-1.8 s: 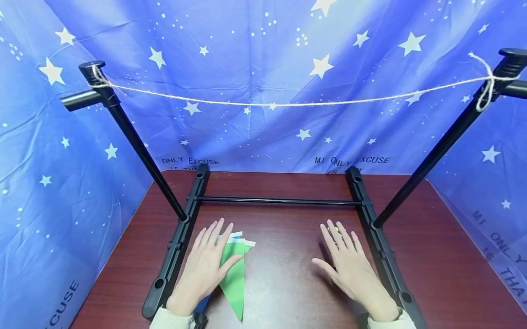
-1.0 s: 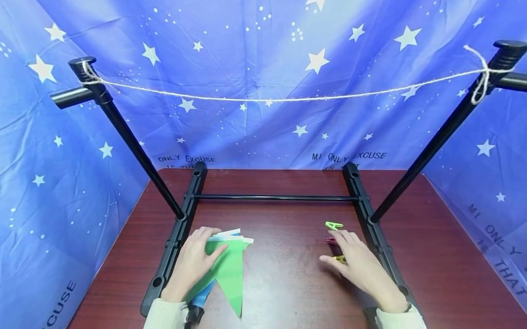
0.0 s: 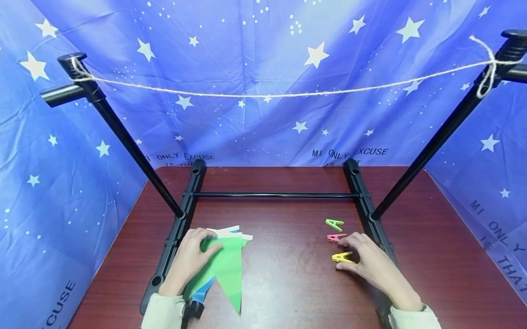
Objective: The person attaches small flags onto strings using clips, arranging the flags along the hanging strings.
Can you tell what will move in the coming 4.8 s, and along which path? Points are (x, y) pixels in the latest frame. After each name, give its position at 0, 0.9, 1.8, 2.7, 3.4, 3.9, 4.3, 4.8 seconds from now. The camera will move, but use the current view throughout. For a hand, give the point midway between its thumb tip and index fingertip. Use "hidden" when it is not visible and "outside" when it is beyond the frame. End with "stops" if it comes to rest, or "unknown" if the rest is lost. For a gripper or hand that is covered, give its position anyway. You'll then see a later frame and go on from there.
green triangular flag: (228, 266) (226, 267) (228, 270) (232, 270) (232, 269) (229, 264) (229, 261) (228, 249)
yellow clip: (342, 258) (343, 258) (341, 255) (342, 245) (336, 241) (327, 232) (323, 221) (314, 211)
left hand: (221, 242) (219, 243) (220, 249) (220, 248) (217, 246) (216, 242) (214, 239) (214, 230)
right hand: (342, 257) (348, 263) (347, 260) (345, 247) (339, 243) (332, 232) (328, 222) (319, 214)

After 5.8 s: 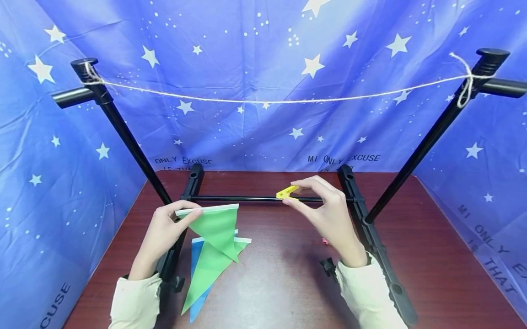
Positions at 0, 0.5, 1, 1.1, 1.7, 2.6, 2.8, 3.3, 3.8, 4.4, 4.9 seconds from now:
green triangular flag: (217, 228) (213, 215) (209, 204) (209, 202) (211, 187) (212, 164) (209, 159) (198, 151) (193, 140) (193, 134) (192, 130)
yellow clip: (287, 192) (275, 183) (258, 169) (255, 166) (241, 147) (223, 120) (218, 116) (202, 99) (197, 91) (192, 92) (188, 95)
left hand: (204, 211) (198, 199) (192, 189) (191, 186) (190, 171) (189, 142) (186, 137) (173, 126) (166, 112) (164, 103) (164, 100)
right hand: (292, 195) (279, 186) (261, 173) (258, 170) (244, 151) (224, 123) (219, 118) (202, 97) (195, 85) (190, 86) (184, 88)

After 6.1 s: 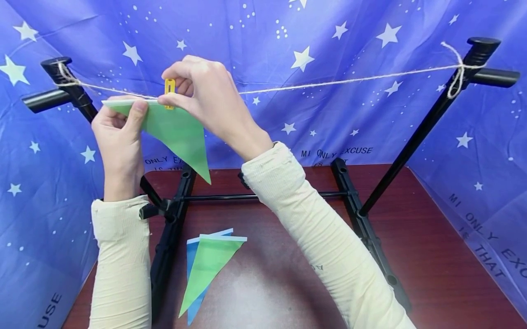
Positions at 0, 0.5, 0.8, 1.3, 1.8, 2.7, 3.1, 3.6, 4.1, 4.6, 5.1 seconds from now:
green triangular flag: (175, 131) (175, 136) (180, 135) stops
left hand: (144, 95) (143, 98) (139, 104) (143, 117) (151, 134) (171, 169) (180, 180) (187, 200) (197, 208) (201, 216) (209, 226)
right hand: (162, 89) (158, 81) (160, 80) (173, 89) (191, 112) (226, 151) (242, 166) (266, 178) (286, 191) (302, 203) (312, 217)

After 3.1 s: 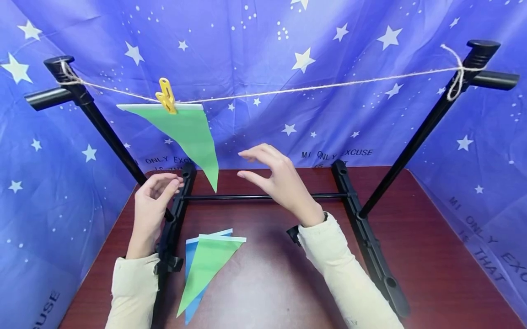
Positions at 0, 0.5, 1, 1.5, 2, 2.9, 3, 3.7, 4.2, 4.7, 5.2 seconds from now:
left hand: (180, 179) (187, 199) (196, 207) (201, 216) (208, 226) (213, 232) (213, 232) (214, 237) stops
right hand: (242, 166) (266, 178) (286, 192) (301, 204) (311, 218) (324, 234) (325, 235) (330, 238) (333, 242) stops

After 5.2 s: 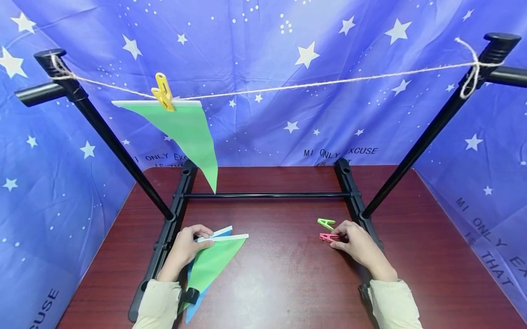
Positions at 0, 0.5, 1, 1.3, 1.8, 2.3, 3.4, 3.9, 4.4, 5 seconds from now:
green triangular flag: (211, 261) (211, 261) (211, 263) (210, 259) (214, 255) (224, 245) (246, 215) (256, 209) (263, 193) (264, 181)
pinkish-red clip: (329, 238) (327, 236) (325, 229) (326, 227) (324, 223) (321, 216) (316, 189) (320, 173) (320, 160) (318, 140)
left hand: (215, 240) (214, 243) (215, 241) (215, 239) (217, 236) (222, 229) (243, 206) (253, 197) (257, 180) (260, 166)
right hand: (336, 243) (333, 241) (332, 231) (332, 226) (333, 224) (332, 214) (326, 190) (330, 175) (331, 160) (331, 139)

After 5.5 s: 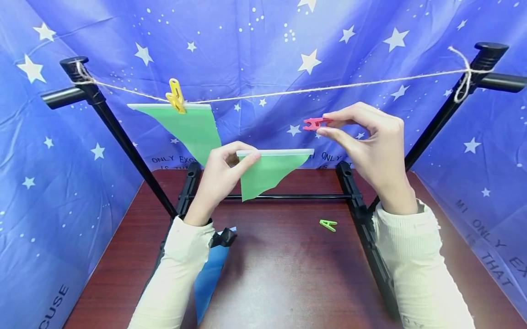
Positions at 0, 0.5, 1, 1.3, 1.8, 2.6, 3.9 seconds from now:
green triangular flag: (266, 169) (270, 154) (271, 148) (271, 144) (270, 139) (270, 133) (262, 130)
pinkish-red clip: (316, 123) (308, 106) (299, 96) (293, 92) (288, 92) (287, 101) (286, 97)
left hand: (263, 154) (264, 138) (265, 129) (264, 126) (264, 122) (262, 113) (262, 110)
right hand: (329, 122) (319, 100) (310, 88) (304, 85) (295, 86) (292, 95) (287, 93)

